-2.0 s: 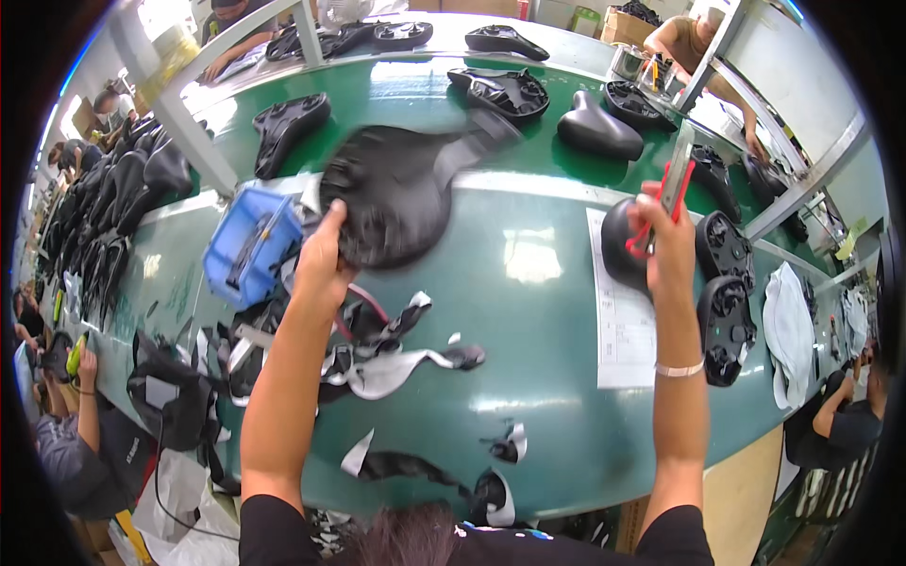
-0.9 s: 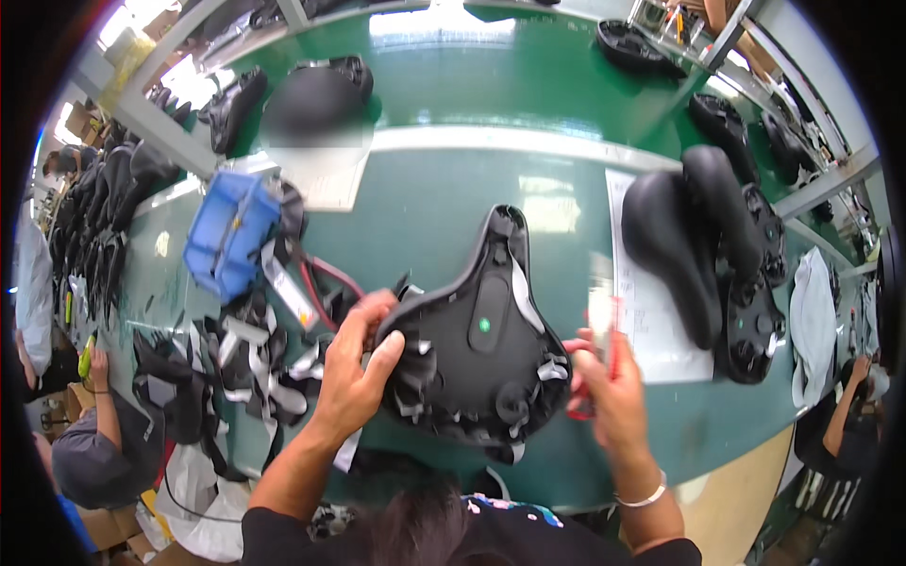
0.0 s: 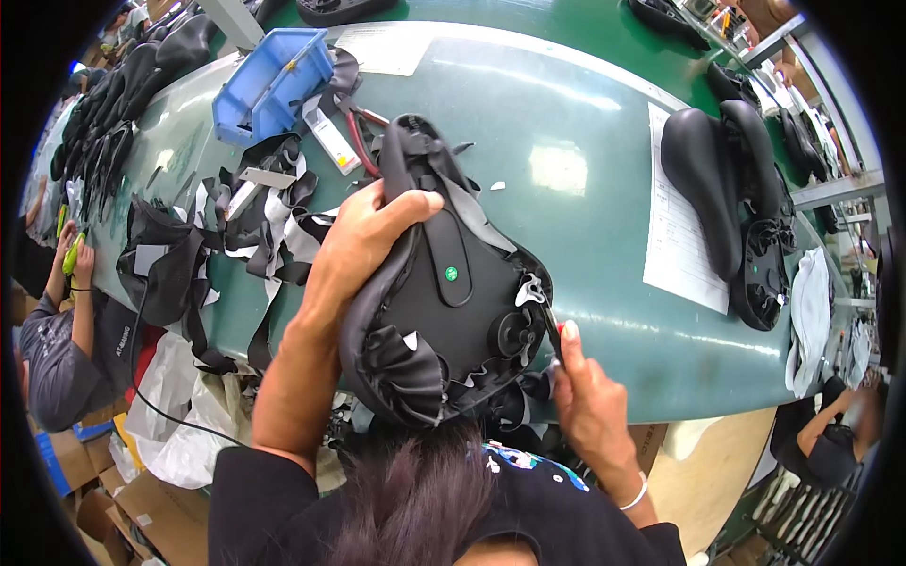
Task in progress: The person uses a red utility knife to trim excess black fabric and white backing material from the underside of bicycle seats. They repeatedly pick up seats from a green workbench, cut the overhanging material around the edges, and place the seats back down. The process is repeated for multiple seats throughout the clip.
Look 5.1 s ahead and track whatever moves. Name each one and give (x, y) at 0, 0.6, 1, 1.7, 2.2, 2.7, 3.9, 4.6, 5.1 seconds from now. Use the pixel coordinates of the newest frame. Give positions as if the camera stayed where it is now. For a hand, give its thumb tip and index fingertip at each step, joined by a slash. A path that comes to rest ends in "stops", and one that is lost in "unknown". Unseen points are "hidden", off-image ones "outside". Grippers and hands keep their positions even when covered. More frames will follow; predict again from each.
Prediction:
red utility knife: (556, 337) (620, 230) (580, 287) (538, 270) (527, 251) (578, 311) (613, 36) (588, 11) (635, 41)
black bicycle seat: (442, 297) (424, 311) (431, 323) (436, 280) (468, 338) (466, 339) outside stops
black bicycle seat: hidden hidden hidden hidden hidden hidden outside (497, 3) (515, 130)
black and white fabric strip: hidden (546, 251) (500, 286) (474, 182) (330, 278) (475, 248) hidden hidden hidden
left hand: (430, 200)/(426, 211) (338, 282)/(294, 260) (474, 273)/(457, 277) (460, 188)/(446, 170) (320, 238)/(354, 293) (509, 277)/(498, 262) (492, 117)/(488, 119) (402, 83)/(442, 88) (460, 106)/(484, 111)
right hand: (558, 374)/(563, 326) (586, 248)/(604, 201) (571, 312)/(566, 257) (555, 301)/(545, 243) (576, 256)/(525, 231) (605, 339)/(575, 284) (596, 40)/(601, 28) (581, 22)/(567, 12) (620, 31)/(628, 32)

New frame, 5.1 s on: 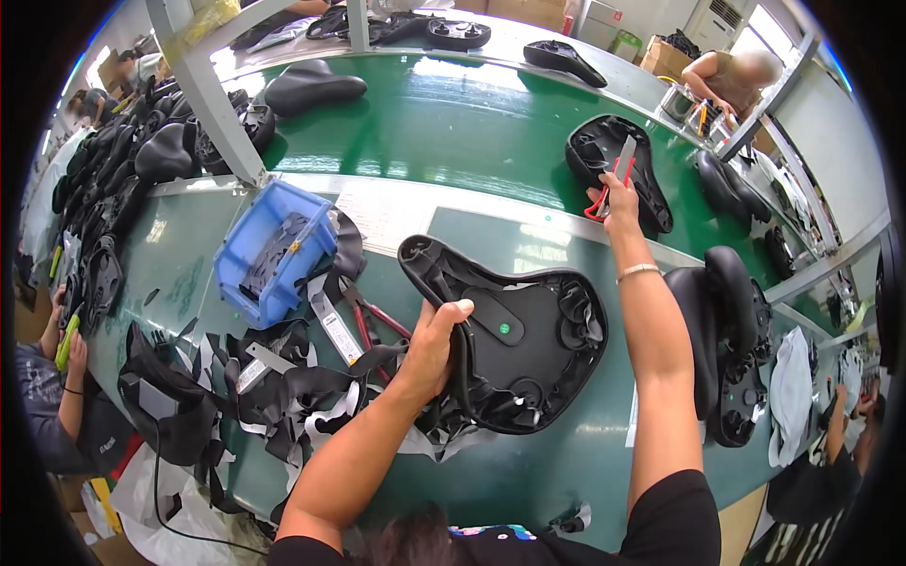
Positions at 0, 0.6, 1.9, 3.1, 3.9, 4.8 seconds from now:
red utility knife: (614, 180) (576, 439) (572, 485) (523, 462) (541, 518) (598, 352)
black bicycle seat: (510, 340) (457, 440) (429, 513) (430, 559) (443, 513) (407, 180)
black bicycle seat: (617, 167) (562, 287) stops
black and white fabric strip: hidden hidden (493, 477) (362, 547) (371, 442) (446, 517)
left hand: (455, 301)/(475, 297) (457, 374)/(459, 357) (484, 472)/(461, 479) (261, 551)/(336, 564) (311, 347)/(330, 387) (444, 512)/(459, 491)
right hand: (600, 172)/(608, 168) (593, 453)/(587, 432) (549, 510)/(567, 477) (561, 470)/(520, 460) (564, 533)/(541, 507) (583, 365)/(590, 335)

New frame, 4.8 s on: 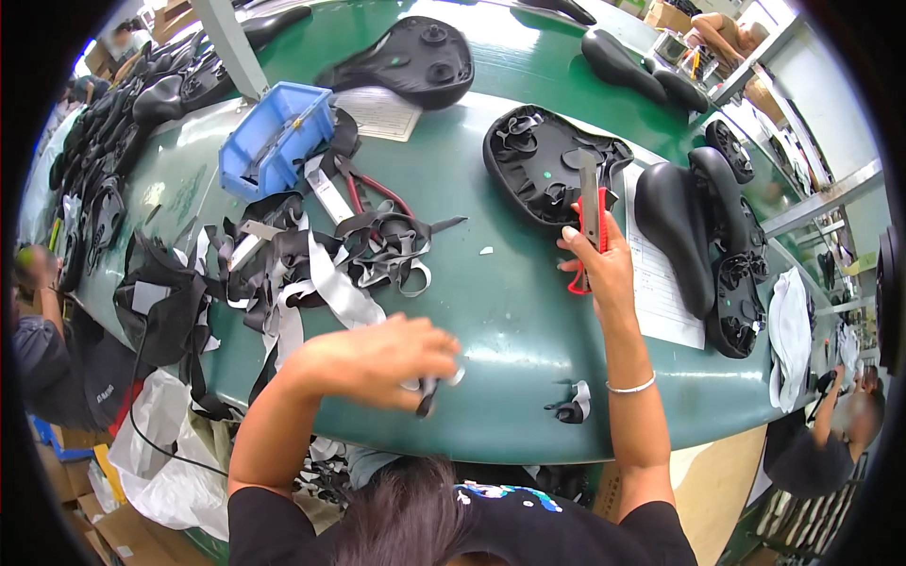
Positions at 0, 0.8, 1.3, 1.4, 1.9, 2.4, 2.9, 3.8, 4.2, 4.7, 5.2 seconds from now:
red utility knife: (589, 224) (564, 329) (549, 434) (586, 381) (503, 302) (528, 355) (524, 324) (556, 367) (564, 433) (620, 265) (611, 66)
black bicycle seat: (552, 167) (435, 327) (417, 370) (411, 377) (420, 371) (429, 364) (427, 328) (457, 396) (469, 402) (482, 326) (339, 17)
black and white fabric strip: hidden hidden (495, 348) (495, 348) (474, 316) (456, 293) (457, 227) (507, 317) (249, 157) (454, 120) (454, 120)
left hand: (429, 379)/(446, 353) (439, 236)/(420, 215) (361, 293)/(347, 274) (351, 308)/(332, 288) (464, 335)/(446, 298) (425, 266)/(434, 279) (437, 230)/(423, 228) (460, 326)/(448, 298) (327, 183)/(318, 165) (445, 262)/(444, 270) (501, 67)/(474, 72)
right hand: (574, 232)/(581, 210) (584, 345)/(552, 320) (548, 442)/(566, 398) (547, 414)/(579, 362) (493, 344)/(509, 278) (548, 387)/(532, 341) (540, 349)/(530, 302) (579, 393)/(553, 350) (561, 455)/(573, 409) (594, 280)/(624, 232) (592, 61)/(601, 56)

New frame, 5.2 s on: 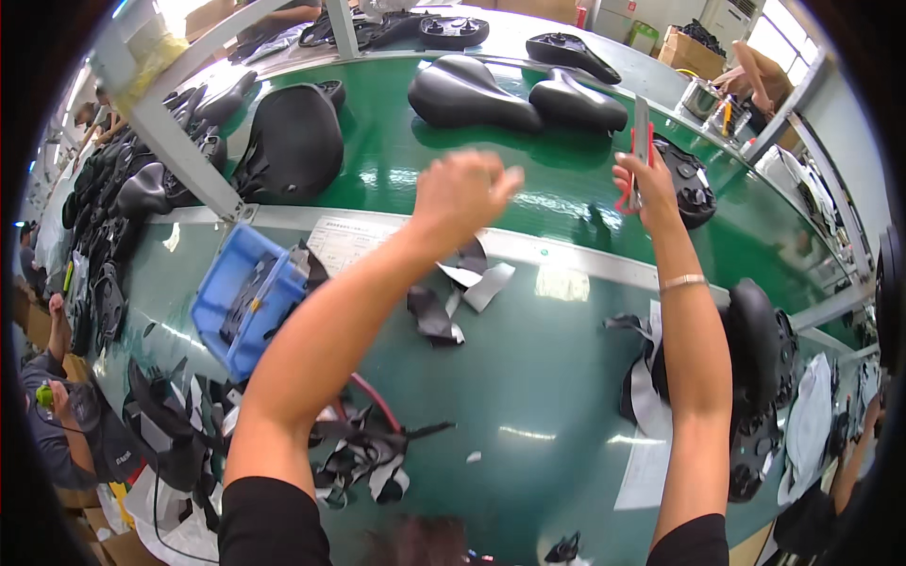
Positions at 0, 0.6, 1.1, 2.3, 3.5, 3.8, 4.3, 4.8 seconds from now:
red utility knife: (637, 156) (611, 174) (638, 186) (505, 527) (454, 544) (484, 554) outside (478, 545)
black bicycle seat: (467, 95) (423, 102) (463, 389) outside outside outside outside (396, 490)
black bicycle seat: (576, 103) (557, 154) (577, 348) stops
black bicycle seat: (679, 181) (679, 181) (648, 170) (612, 381) stops
black and white fabric strip: hidden hidden hidden hidden outside outside (307, 556) (370, 462)
left hand: (498, 182)/(465, 187) (412, 57)/(381, 54) (416, 486)/(444, 464) (388, 538)/(359, 528) outside (352, 565)/outside (283, 526)/(294, 535) (325, 440)/(339, 433)
right hand: (614, 154)/(623, 139) (591, 166)/(600, 157) (647, 205)/(649, 182) (500, 542)/(500, 520) (499, 558)/(448, 553) outside/(489, 552) outside/(494, 561) (505, 560)/(485, 536)

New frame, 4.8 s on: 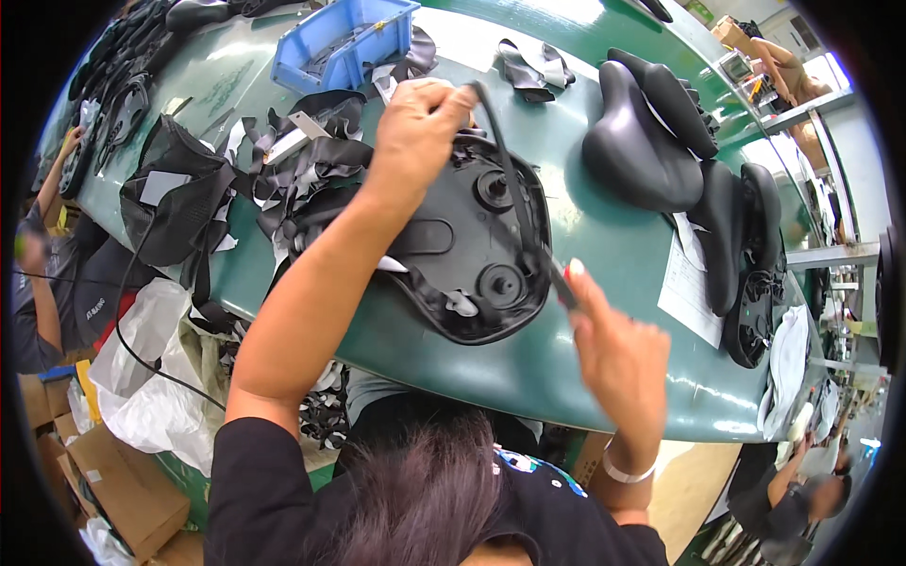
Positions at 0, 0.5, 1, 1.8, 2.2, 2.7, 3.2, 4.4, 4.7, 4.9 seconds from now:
red utility knife: (563, 287) (596, 308) (608, 349) (751, 245) (664, 98) (541, 341) (621, 281) (619, 290) (579, 331) (579, 306)
black bicycle seat: (460, 243) (493, 341) (490, 349) (504, 172) outside outside hidden hidden hidden hidden
black bicycle seat: (668, 102) (668, 102) (668, 102) (668, 102) (653, 78) (544, 224) (496, 249) (476, 298) (492, 302) (479, 299)
black and white fabric strip: (495, 141) (312, 212) (563, 204) (511, 259) (489, 282) hidden hidden hidden hidden hidden
black and white fabric strip: hidden hidden hidden hidden hidden hidden hidden (538, 259) (506, 216) (527, 234)
left hand: (472, 96)/(469, 113) (209, 120)/(228, 183) (590, 183)/(584, 194) (471, 132)/(478, 151) (464, 265)/(453, 260) (524, 145)/(526, 154) (537, 169)/(517, 166) (539, 272)/(510, 269) (490, 165)/(496, 192) (521, 231)/(532, 207)
right hand: (585, 318)/(581, 264) (628, 336)/(602, 292) (623, 379)/(613, 336) (718, 232)/(731, 214) (663, 122)/(675, 105) (564, 351)/(577, 316) (620, 312)/(604, 264) (614, 312)/(618, 260) (593, 363)/(595, 310) (591, 346)/(595, 294)

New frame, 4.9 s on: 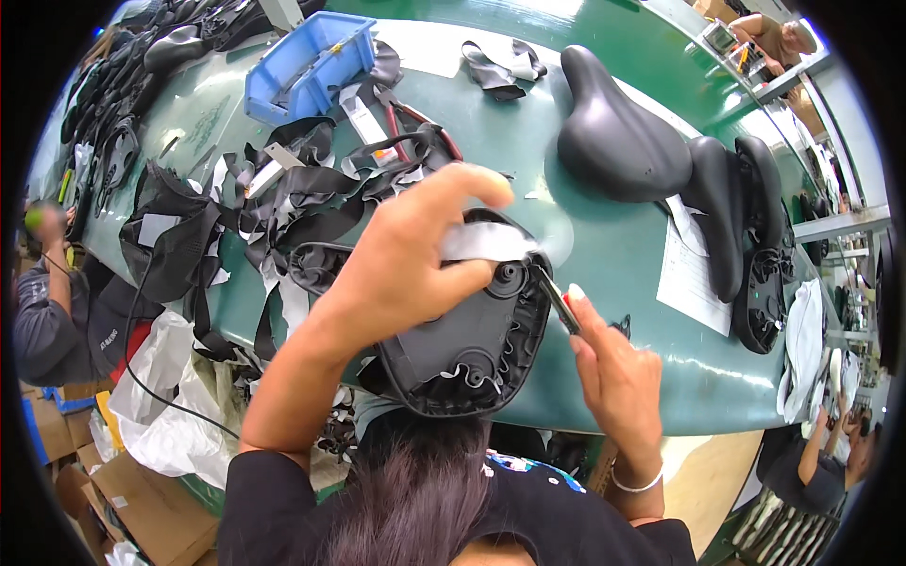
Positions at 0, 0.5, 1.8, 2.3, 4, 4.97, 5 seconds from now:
red utility knife: (562, 306) (555, 350) (609, 316) (598, 398) (599, 314) (643, 240) (635, 245)
black bicycle seat: (617, 137) (617, 137) (617, 137) (617, 137) (457, 285) (450, 331) (459, 330)
black bicycle seat: (446, 314) (442, 306) (499, 339) (495, 345) hidden hidden hidden
black and white fabric strip: (484, 242) (434, 163) (485, 249) (221, 39) hidden hidden hidden
black and white fabric strip: hidden hidden hidden hidden (539, 304) (590, 265) (583, 267)
left hand: (478, 239)/(485, 213) (459, 172)/(435, 185) (478, 259)/(475, 234) (407, 6)/(413, 18) (461, 192)/(455, 198) (382, 294)/(334, 253) (418, 300)/(382, 251)
right hand: (580, 346)/(577, 292) (562, 381)/(568, 324) (635, 348)/(614, 292) (595, 424)/(608, 374) (592, 329)/(602, 281) (606, 266)/(626, 224) (593, 272)/(614, 226)

